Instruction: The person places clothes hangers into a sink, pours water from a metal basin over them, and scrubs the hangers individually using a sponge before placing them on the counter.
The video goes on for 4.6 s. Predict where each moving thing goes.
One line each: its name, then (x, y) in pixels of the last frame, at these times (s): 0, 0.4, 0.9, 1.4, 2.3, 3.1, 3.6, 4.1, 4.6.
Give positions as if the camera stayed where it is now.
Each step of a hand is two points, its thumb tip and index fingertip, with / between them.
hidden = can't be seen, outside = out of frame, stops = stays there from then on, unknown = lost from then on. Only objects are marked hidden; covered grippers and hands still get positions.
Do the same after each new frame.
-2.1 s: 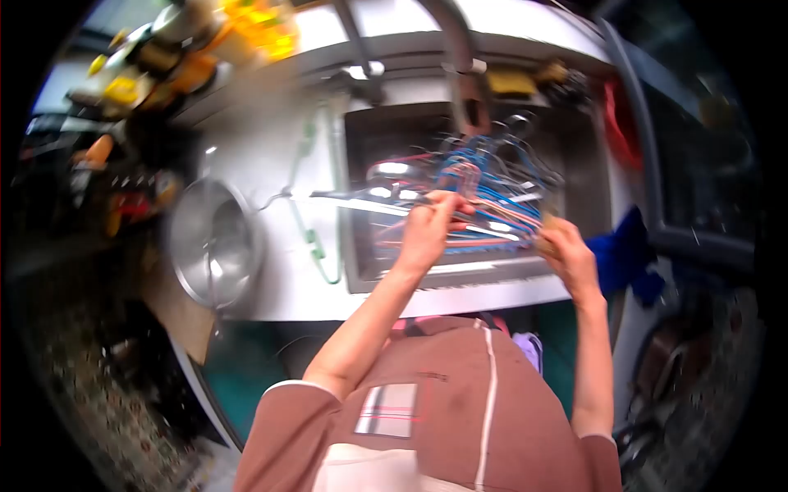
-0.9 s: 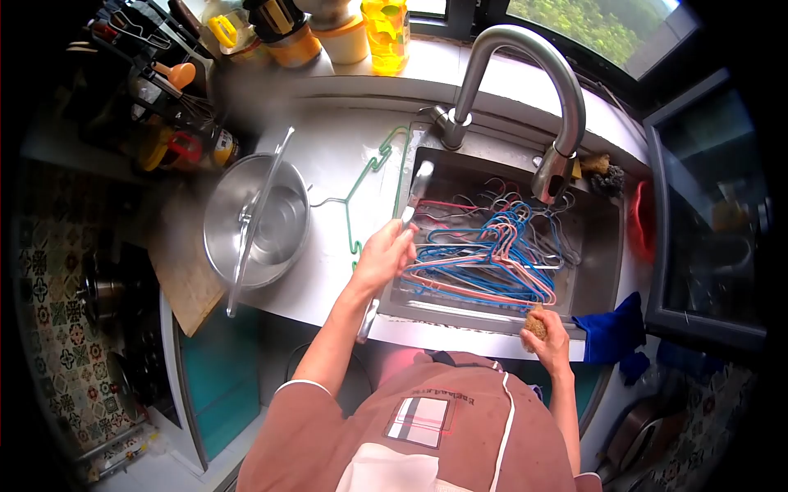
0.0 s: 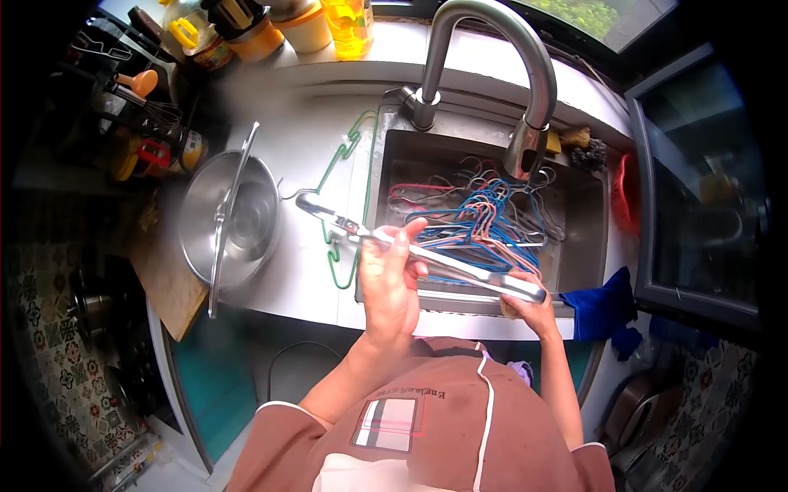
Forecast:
silver metal hanger: (419, 256) (392, 174) (310, 220) (363, 229) (447, 245) (505, 267) (479, 262) (435, 259) (361, 240)
green hanger: (347, 197) (347, 197) (347, 197) (347, 197) (347, 197) (309, 158) (339, 255) (344, 245) (335, 240)
tan scrubbing sponge: (512, 303) (513, 291) (519, 300) (514, 303) (478, 270) (520, 298) (506, 284) (476, 277) (406, 267)
left hand: (399, 236)/(401, 232) (364, 148)/(368, 148) (287, 189)/(306, 175) (315, 176)/(330, 174) (369, 210)/(368, 211) (305, 126)/(306, 124) (313, 245)/(313, 234) (323, 265)/(325, 258) (249, 279)/(255, 269)
right hand: (505, 298)/(513, 278) (504, 292)/(510, 273) (510, 300)/(517, 283) (506, 303)/(514, 286) (473, 243)/(468, 250) (522, 274)/(514, 276) (504, 259)/(498, 263) (469, 255)/(467, 257) (389, 249)/(391, 252)

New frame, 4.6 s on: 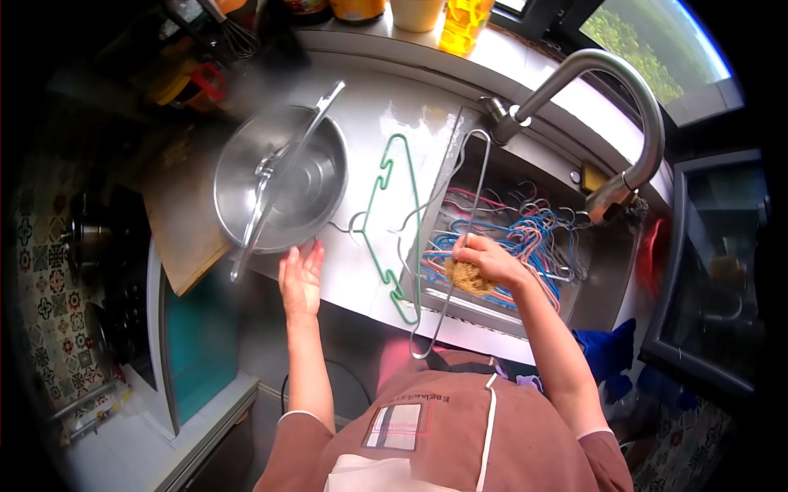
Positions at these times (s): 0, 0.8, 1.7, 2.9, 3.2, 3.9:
silver metal hanger: (446, 240) (406, 241) (386, 223) (408, 217) stops
steel basin: (281, 180) (322, 120) (371, 104) stops
silver metal hanger: (278, 170) (322, 117) (375, 100) stops
tan scrubbing sponge: (468, 276) (445, 269) (406, 299) (565, 295) (567, 289) (522, 258)
left hand: (294, 249)/(299, 238) (291, 176)/(295, 178) (315, 206)/(318, 199) (508, 238)/(507, 232) (511, 241)/(509, 237) (510, 246)/(509, 242)
right hand: (456, 254)/(456, 257) (431, 251)/(430, 253) (397, 277)/(400, 272) (558, 299)/(568, 289) (566, 293)/(572, 281) (522, 267)/(531, 254)

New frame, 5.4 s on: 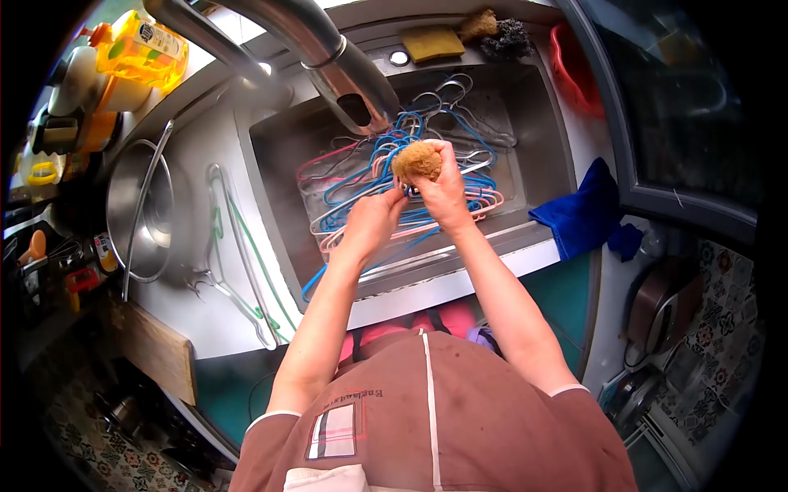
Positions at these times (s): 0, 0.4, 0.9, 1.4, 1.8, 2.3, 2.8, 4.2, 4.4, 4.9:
tan scrubbing sponge: (416, 164) (404, 136) (460, 122) (430, 142) (425, 155) (419, 169) (400, 212) (512, 159) (496, 174) (517, 164)
blue hanger: (382, 234) (381, 228) (382, 227) (381, 227) (381, 233) (373, 231) (387, 238) (406, 196) (408, 207) (415, 196)
left hand: (405, 205)/(401, 205) (401, 198)/(396, 200) (391, 197)/(386, 209) (393, 197)/(389, 209) (389, 206)/(385, 213) (365, 207)/(367, 219) (376, 223)/(371, 237) (348, 241)/(350, 248) (359, 241)/(360, 252) (377, 216)/(381, 223)
right hand: (407, 172)/(423, 147) (415, 146)/(407, 128) (465, 114)/(465, 106) (422, 160)/(438, 123) (381, 187)/(369, 179) (422, 180)/(414, 146) (401, 226)/(394, 197) (504, 169)/(524, 151) (498, 184)/(499, 168) (516, 167)/(520, 144)

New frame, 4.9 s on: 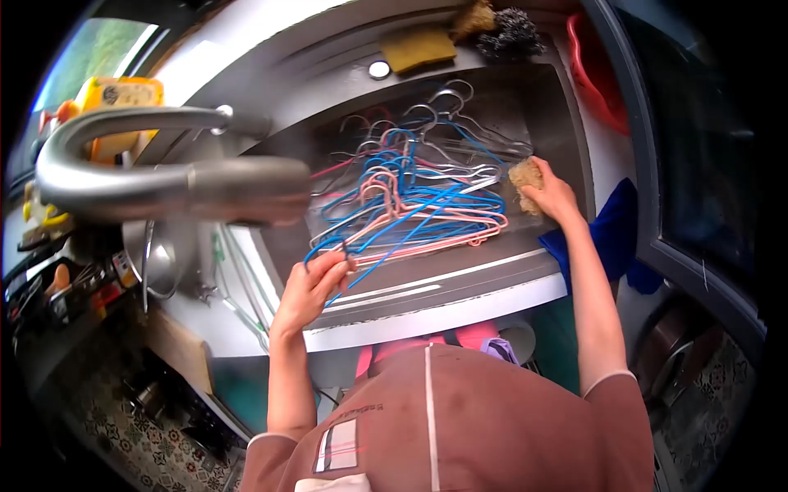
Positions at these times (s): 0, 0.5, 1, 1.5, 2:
tan scrubbing sponge: (527, 183) (358, 229) (411, 241) (350, 297) (523, 222)
blue hanger: (388, 240) (370, 276) (363, 308) (346, 299) (301, 277)
left hand: (344, 265)/(351, 269) (358, 257)/(362, 267) (341, 284)/(343, 297) (325, 295)/(329, 292) (193, 304)/(205, 315)
right hand: (525, 188)/(533, 159) (363, 255)/(359, 196) (405, 263)/(402, 222) (364, 284)/(347, 275) (502, 228)/(515, 207)

